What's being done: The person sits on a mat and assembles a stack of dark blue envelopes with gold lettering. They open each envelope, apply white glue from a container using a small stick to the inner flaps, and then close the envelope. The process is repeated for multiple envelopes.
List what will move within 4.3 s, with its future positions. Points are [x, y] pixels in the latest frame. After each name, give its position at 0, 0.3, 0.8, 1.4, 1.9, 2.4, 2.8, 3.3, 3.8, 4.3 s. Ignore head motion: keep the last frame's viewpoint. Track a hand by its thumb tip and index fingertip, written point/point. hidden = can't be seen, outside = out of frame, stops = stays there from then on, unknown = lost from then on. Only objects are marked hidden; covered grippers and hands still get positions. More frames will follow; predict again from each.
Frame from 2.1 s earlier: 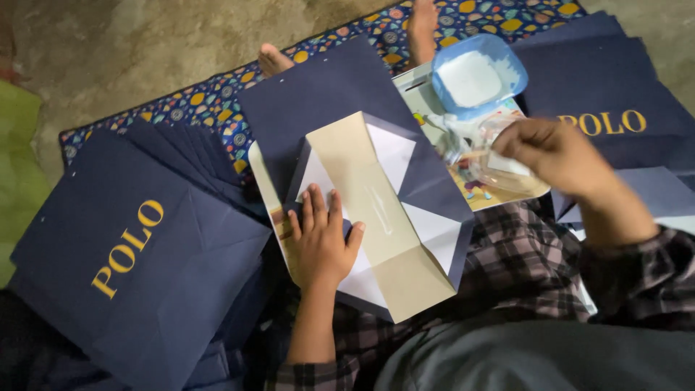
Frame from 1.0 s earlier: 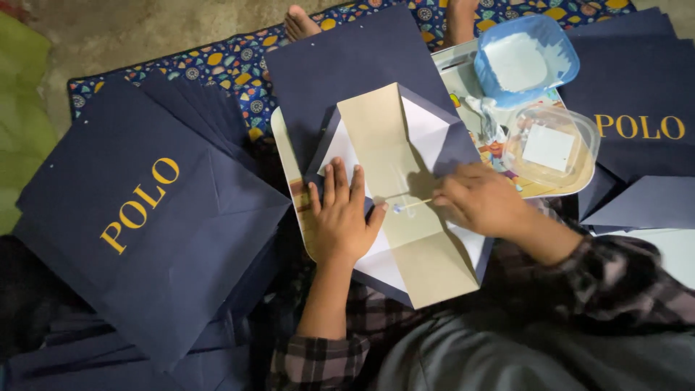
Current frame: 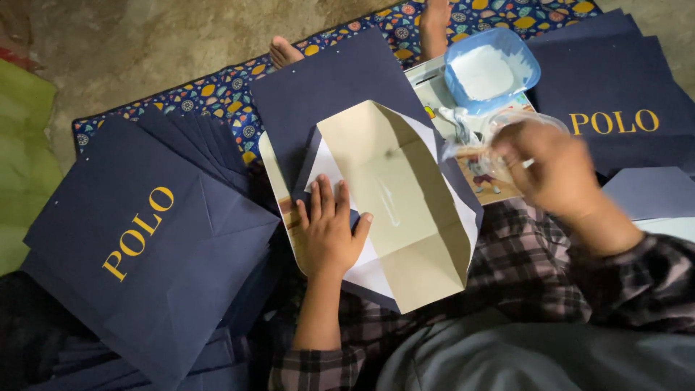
small wooden glue stick: [471, 151] [546, 64] [529, 69] [525, 64] [523, 65] [495, 72] [522, 71] [448, 152] [415, 172] [416, 166]
right hand: [504, 151]/[501, 150] [570, 72]/[582, 69] [557, 70]/[554, 73] [553, 62]/[555, 66] [547, 62]/[549, 66] [512, 63]/[508, 67] [546, 69]/[544, 80] [474, 138]/[472, 144] [432, 162]/[435, 169] [436, 153]/[438, 164]

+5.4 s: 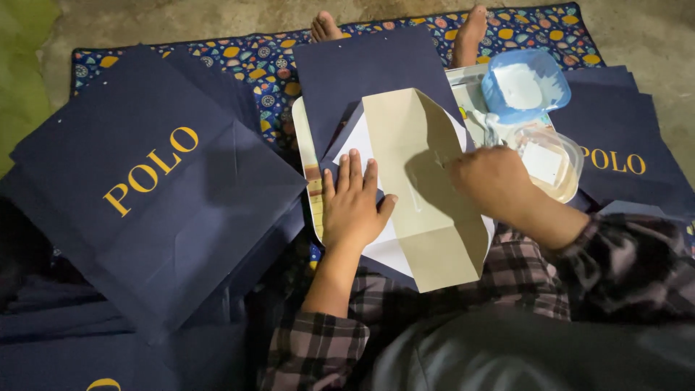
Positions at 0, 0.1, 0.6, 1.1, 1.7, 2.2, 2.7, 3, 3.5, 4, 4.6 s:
small wooden glue stick: [448, 165] [455, 178] [458, 190] [444, 158] [462, 204] [453, 186] [448, 166] [444, 167] [446, 171] [444, 176] [455, 164]
right hand: [466, 172]/[469, 179] [473, 186]/[479, 189] [467, 163]/[476, 170] [463, 153]/[464, 163] [472, 193]/[480, 195] [465, 169]/[473, 176] [462, 163]/[464, 161] [460, 166]/[465, 162] [460, 171]/[467, 168] [456, 175]/[461, 173] [478, 159]/[478, 159]

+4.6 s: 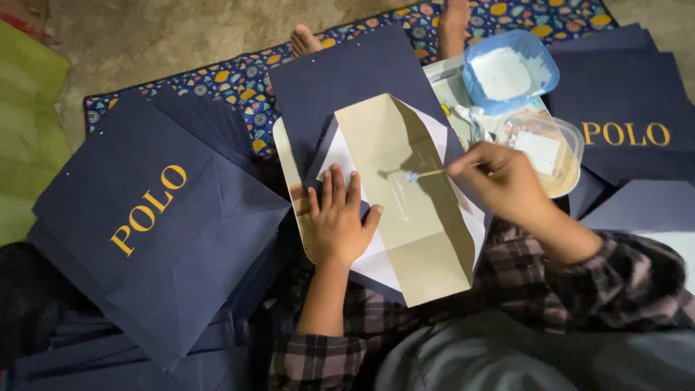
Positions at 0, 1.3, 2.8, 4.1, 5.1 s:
small wooden glue stick: [430, 174] [392, 147] [521, 67] [343, 170] [361, 143]
dark blue paper envelope with open flaps: [375, 164] [373, 163] [391, 190] [384, 194] [389, 196]
left hand: [380, 208]/[353, 173] [371, 203]/[353, 172] [379, 225]/[365, 198] [384, 232]/[360, 202] [384, 234]/[363, 204]
right hand: [453, 166]/[453, 166] [406, 137]/[406, 140] [541, 61]/[546, 68] [351, 166]/[354, 163] [372, 130]/[375, 130]

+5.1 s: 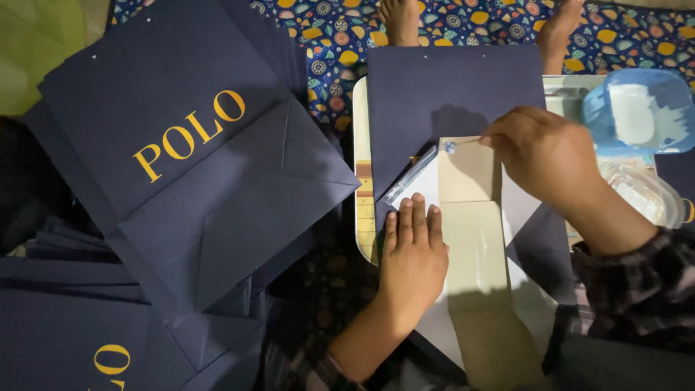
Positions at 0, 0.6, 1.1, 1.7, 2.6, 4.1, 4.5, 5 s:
small wooden glue stick: [466, 142] [451, 141] [495, 140] [507, 148] [527, 160] [539, 172] [513, 144] [532, 167]
dark blue paper envelope with open flaps: [467, 209] [468, 207] [468, 211] [470, 212] [477, 210] [483, 214] stops
left hand: [444, 246]/[435, 207] [444, 244]/[437, 207] [443, 244]/[436, 206] [442, 242]/[442, 207] [445, 241]/[441, 206] [456, 249]/[449, 212] stops
right hand: [487, 132]/[490, 134] [462, 139]/[467, 135] [505, 139]/[513, 132] [495, 140]/[498, 135] [543, 162]/[549, 156] [558, 166]/[563, 160] [528, 139]/[538, 136] [555, 170]/[561, 164]

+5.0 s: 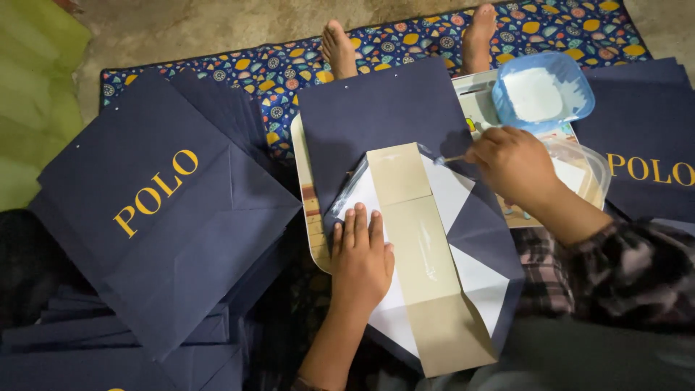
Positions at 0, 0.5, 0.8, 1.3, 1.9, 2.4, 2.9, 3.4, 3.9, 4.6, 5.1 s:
small wooden glue stick: [453, 159] [488, 175] [395, 169] [377, 178] [386, 163] [371, 182] [355, 202] [354, 203] hidden hidden [386, 157]
right hand: [472, 157]/[476, 151] [505, 170]/[513, 172] [415, 173]/[419, 166] [380, 183]/[383, 177] [393, 168]/[394, 163] [380, 184]/[380, 180] [368, 199]/[373, 198] [370, 199]/[376, 197] [390, 182]/[394, 179] [384, 187]/[387, 182] [400, 163]/[403, 159]

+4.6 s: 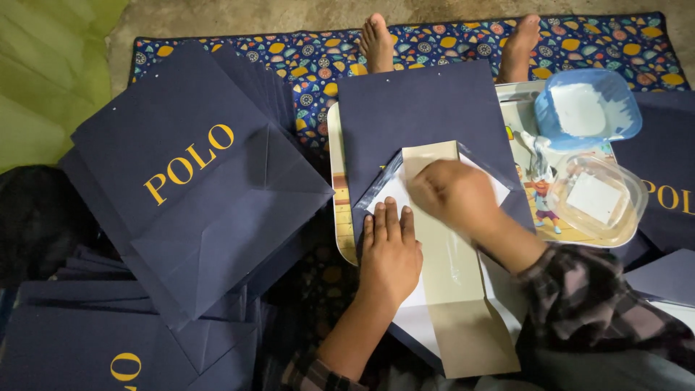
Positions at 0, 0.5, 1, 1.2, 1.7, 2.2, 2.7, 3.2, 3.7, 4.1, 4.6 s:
small wooden glue stick: hidden [422, 155] [420, 161] [420, 160] [445, 150] [463, 151] [516, 194] [504, 181] [473, 158] [517, 191] [470, 152]
right hand: [417, 185]/[420, 180] [435, 163]/[439, 158] [434, 170]/[438, 164] [429, 168]/[433, 164] [462, 161]/[466, 156] [475, 159]/[484, 155] [540, 206]/[544, 210] [521, 188]/[524, 191] [493, 162]/[496, 168] [537, 187]/[550, 199] [483, 150]/[495, 154]

